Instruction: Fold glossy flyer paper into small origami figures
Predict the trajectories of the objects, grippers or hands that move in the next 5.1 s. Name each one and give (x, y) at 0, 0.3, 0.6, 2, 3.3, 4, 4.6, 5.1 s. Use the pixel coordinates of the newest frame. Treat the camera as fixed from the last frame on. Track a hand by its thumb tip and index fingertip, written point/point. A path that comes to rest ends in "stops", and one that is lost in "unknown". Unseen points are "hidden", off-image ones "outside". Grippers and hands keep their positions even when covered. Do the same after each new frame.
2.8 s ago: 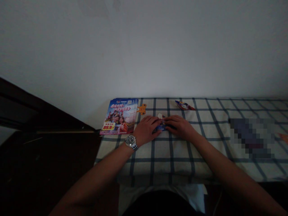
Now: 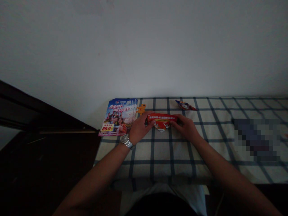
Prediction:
left hand: (154, 121)/(153, 113) (154, 121)/(153, 110) (158, 128)/(161, 122) (159, 130)/(161, 121) (160, 132)/(164, 123) (159, 130)/(163, 124) (160, 132)/(162, 125) (160, 129)/(161, 126)
right hand: (171, 122)/(171, 118) (171, 121)/(171, 114) (171, 122)/(170, 115) (167, 129)/(165, 125) (168, 128)/(164, 122) (168, 128)/(164, 123) (167, 130)/(163, 127) (167, 130)/(164, 128)

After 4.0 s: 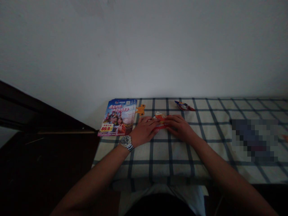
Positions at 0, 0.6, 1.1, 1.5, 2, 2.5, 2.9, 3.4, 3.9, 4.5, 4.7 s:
left hand: (158, 130)/(162, 124) (159, 133)/(161, 125) (159, 129)/(161, 126) (159, 128)/(159, 124) (158, 125)/(160, 122) (158, 126)/(160, 124) (161, 132)/(162, 125) (162, 136)/(164, 126) stops

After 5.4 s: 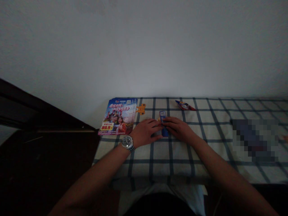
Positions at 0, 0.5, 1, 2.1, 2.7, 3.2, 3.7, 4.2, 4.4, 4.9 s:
left hand: (162, 137)/(164, 129) (162, 137)/(163, 128) (161, 136)/(163, 129) (156, 132)/(163, 129) stops

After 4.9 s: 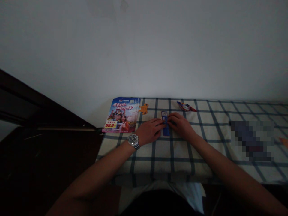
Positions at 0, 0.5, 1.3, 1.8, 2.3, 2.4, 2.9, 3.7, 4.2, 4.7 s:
right hand: (169, 122)/(167, 123) (168, 119)/(167, 119) (168, 112)/(167, 113) (168, 120)/(167, 119) (170, 130)/(167, 124) (170, 133)/(167, 125) (171, 136)/(167, 126) (174, 144)/(169, 137) (175, 142)/(169, 138) (171, 124)/(167, 119)

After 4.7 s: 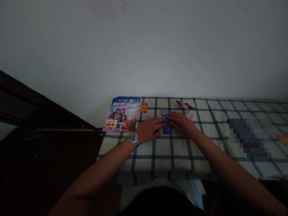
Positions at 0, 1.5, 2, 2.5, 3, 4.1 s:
folded red and blue flyer: (165, 122) (164, 122) (161, 118) (161, 119) stops
left hand: (160, 130)/(166, 125) (160, 129)/(165, 126) (158, 124)/(161, 120) (158, 125)/(161, 120) (161, 128)/(162, 122) (160, 123)/(159, 122)
right hand: (171, 123)/(166, 118) (168, 122)/(165, 117) (170, 123)/(167, 118) (169, 124)/(166, 121) (166, 127)/(164, 122) (169, 123)/(166, 119)

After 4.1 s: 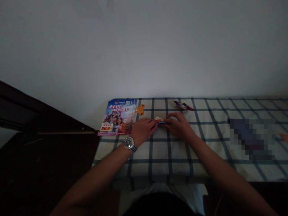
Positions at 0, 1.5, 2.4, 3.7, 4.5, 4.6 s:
right hand: (167, 125)/(164, 121) (164, 128)/(159, 125) (168, 127)/(162, 125) (167, 126)/(164, 125) (168, 124)/(164, 120) (168, 124)/(164, 120)

